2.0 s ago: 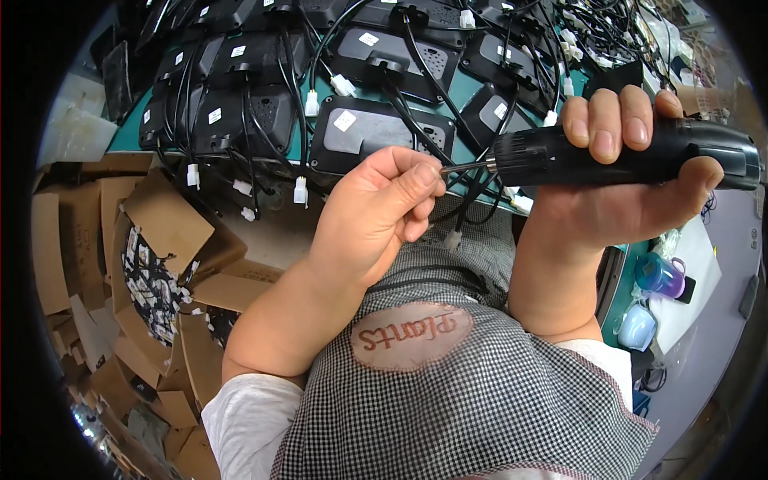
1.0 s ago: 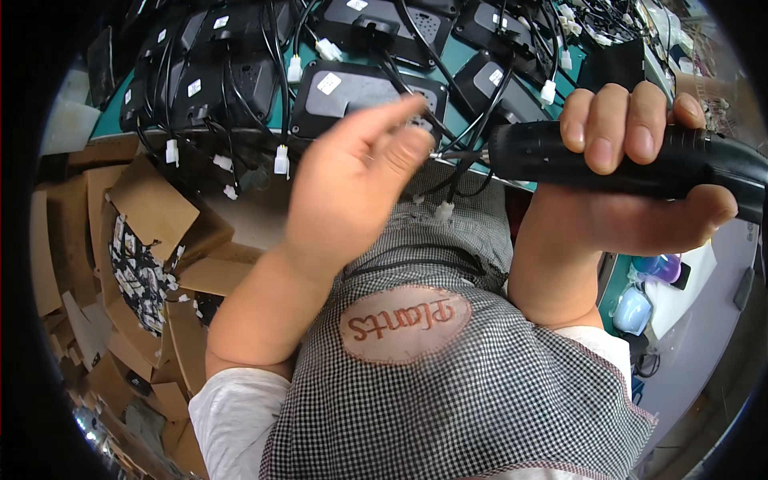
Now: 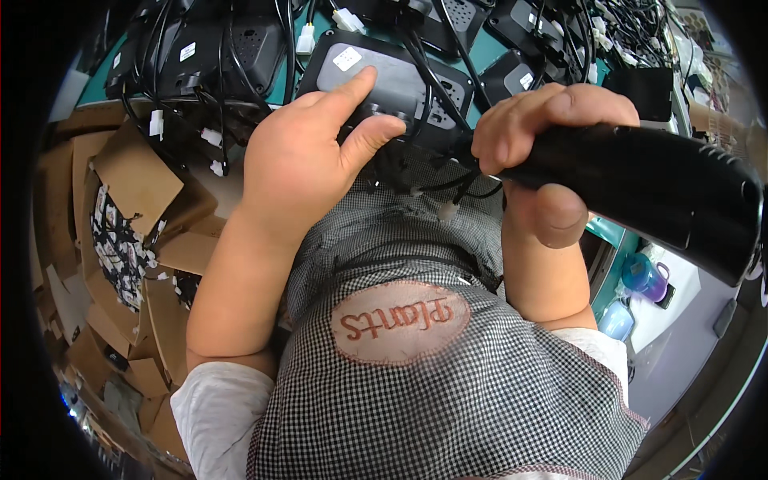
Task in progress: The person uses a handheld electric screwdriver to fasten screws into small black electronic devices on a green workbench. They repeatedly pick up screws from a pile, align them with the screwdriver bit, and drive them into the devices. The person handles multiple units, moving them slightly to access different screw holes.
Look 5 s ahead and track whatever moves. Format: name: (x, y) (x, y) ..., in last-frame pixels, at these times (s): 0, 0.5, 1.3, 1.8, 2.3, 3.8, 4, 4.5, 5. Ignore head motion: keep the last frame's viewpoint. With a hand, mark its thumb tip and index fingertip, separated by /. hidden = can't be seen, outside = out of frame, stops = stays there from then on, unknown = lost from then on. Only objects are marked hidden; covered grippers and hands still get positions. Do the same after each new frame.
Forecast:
black electric screwdriver: (612, 170) (629, 155) (634, 104) (636, 85) outside outside outside (629, 34) (598, 82)
handful of small silver screws: hidden (335, 148) hidden hidden hidden hidden hidden hidden (367, 146)
left hand: (403, 133)/(368, 78) (267, 83)/(368, 82) (364, 139)/(391, 138) (380, 134)/(404, 138) (398, 157)/(377, 93) (412, 173)/(404, 96) (408, 169)/(409, 98) (412, 129)/(415, 85) (264, 87)/(391, 62)

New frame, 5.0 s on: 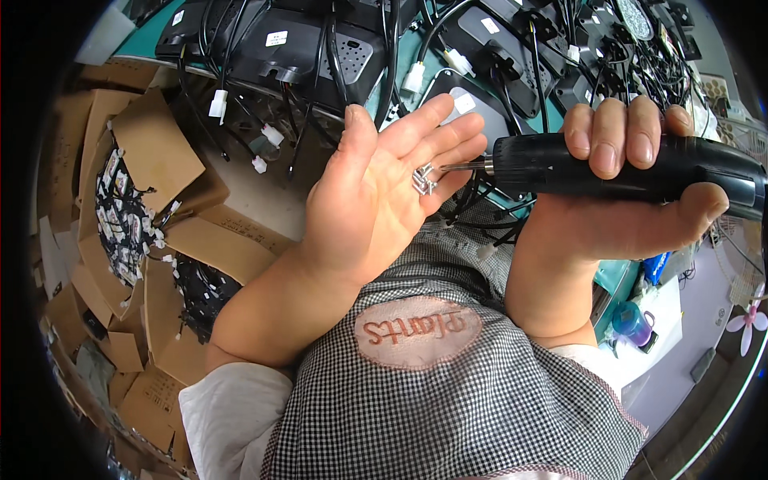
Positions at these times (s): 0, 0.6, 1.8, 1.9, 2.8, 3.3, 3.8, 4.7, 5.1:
black electric screwdriver: (626, 169) (639, 172) (562, 132) (558, 130) (656, 161) (680, 166) (706, 191) (708, 203) (707, 170)
handful of small silver screws: (424, 179) hidden hidden hidden (439, 156) hidden hidden hidden hidden
left hand: (341, 102)/(453, 105) (429, 155)/(441, 164) (449, 197)/(448, 163) (452, 199)/(449, 167) (381, 71)/(472, 91) (495, 135)/(510, 138) (516, 131)/(518, 137) (584, 174)/(562, 172) (483, 113)/(499, 79)
right hand: (718, 235)/(687, 119) (723, 235)/(694, 133) (554, 197)/(529, 41) (535, 204)/(520, 43) (744, 241)/(717, 112) (744, 233)/(729, 131) (760, 260)/(750, 170) (755, 263)/(749, 185) (746, 200)/(730, 147)

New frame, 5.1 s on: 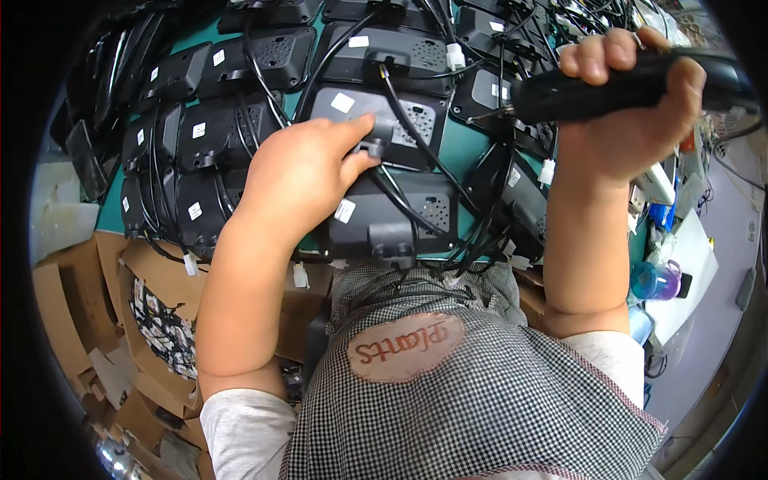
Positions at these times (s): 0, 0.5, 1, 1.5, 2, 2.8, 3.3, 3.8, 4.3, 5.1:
black electric screwdriver: (626, 89) (584, 57) (572, 60) (566, 58) (555, 46) (574, 133) (599, 141) (611, 162) (603, 159) (563, 145)
left hand: (366, 163)/(366, 121) (371, 172)/(371, 135) (366, 173)/(374, 131) (364, 173)/(374, 132) (361, 171)/(364, 130) (303, 146)/(403, 136) (379, 185)/(400, 189) (390, 175)/(413, 187) (383, 145)/(384, 127) (425, 122)/(409, 110)
right hand: (702, 99)/(646, 38) (584, 30)/(566, 14) (586, 32)/(564, 17) (552, 35)/(541, 17) (555, 9)/(537, 20) (701, 165)/(609, 46) (728, 197)/(652, 59) (729, 215)/(687, 105) (691, 189)/(639, 101) (611, 154)/(568, 77)

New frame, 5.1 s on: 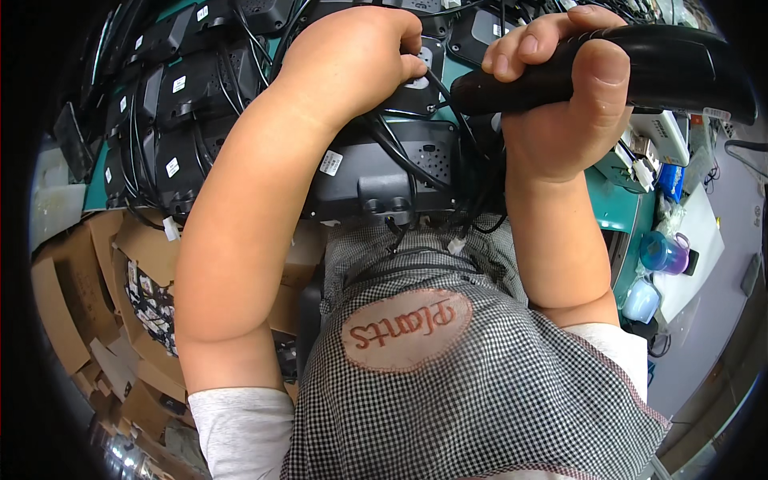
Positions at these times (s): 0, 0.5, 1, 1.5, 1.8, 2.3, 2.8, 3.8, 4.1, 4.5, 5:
black electric screwdriver: (594, 72) (573, 45) (607, 53) (580, 15) (580, 20) (596, 11) outside outside outside outside outside
handful of small silver screws: hidden hidden hidden (337, 121) (340, 144) hidden hidden hidden hidden hidden hidden
left hand: (431, 63)/(413, 53) (427, 62)/(409, 54) (407, 33)/(400, 27) (224, 63)/(352, 34) (283, 75)/(367, 58) (331, 96)/(359, 101) (326, 80)/(368, 106) (357, 109)/(318, 82) (371, 118)/(328, 84) (383, 125)/(340, 86) (356, 102)/(335, 79)
right hand: (652, 78)/(592, 8) (488, 42)/outside (680, 60)/outside unknown

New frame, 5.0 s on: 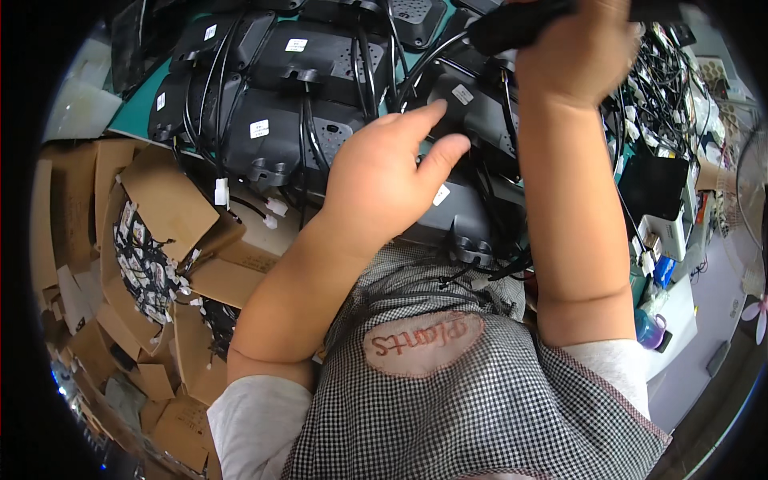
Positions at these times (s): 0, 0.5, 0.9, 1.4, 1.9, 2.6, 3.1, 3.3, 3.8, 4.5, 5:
black electric screwdriver: (558, 14) (606, 103) (614, 101) (618, 106) (612, 103) (523, 40) (509, 29) (605, 76) (623, 136) (652, 141) (668, 144)
handful of small silver screws: hidden (406, 154) hidden hidden hidden hidden hidden hidden (427, 167) hidden hidden
left hand: (458, 140)/(436, 110) (324, 82)/(427, 81) (415, 132)/(436, 135) (415, 127)/(435, 140) (434, 126)/(450, 126) (459, 181)/(440, 122) (457, 174)/(436, 123) (449, 149)/(442, 115) (357, 88)/(449, 88) (459, 137)/(464, 148) (490, 110)/(500, 151)
right hand: outside (722, 125)/(649, 38) (718, 122)/(647, 43) (727, 140)/(662, 54) (724, 124)/(662, 49) (500, 9)/outside (449, 11)/outside (712, 79)/(642, 8) (720, 176)/(663, 73) (740, 192)/(701, 97) (745, 189)/(714, 111)

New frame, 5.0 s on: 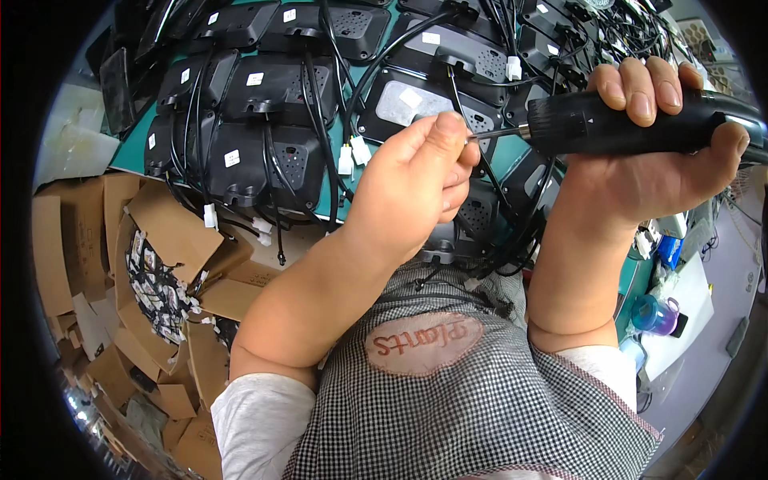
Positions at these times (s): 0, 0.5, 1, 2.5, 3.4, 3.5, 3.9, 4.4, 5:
black electric screwdriver: (646, 124) (655, 114) (640, 36) (600, 39) (594, 39) (587, 34) (580, 33) (682, 77) (670, 117)
left hand: (452, 115)/(470, 155) (499, 98)/(502, 129) (507, 101)/(489, 56) unknown

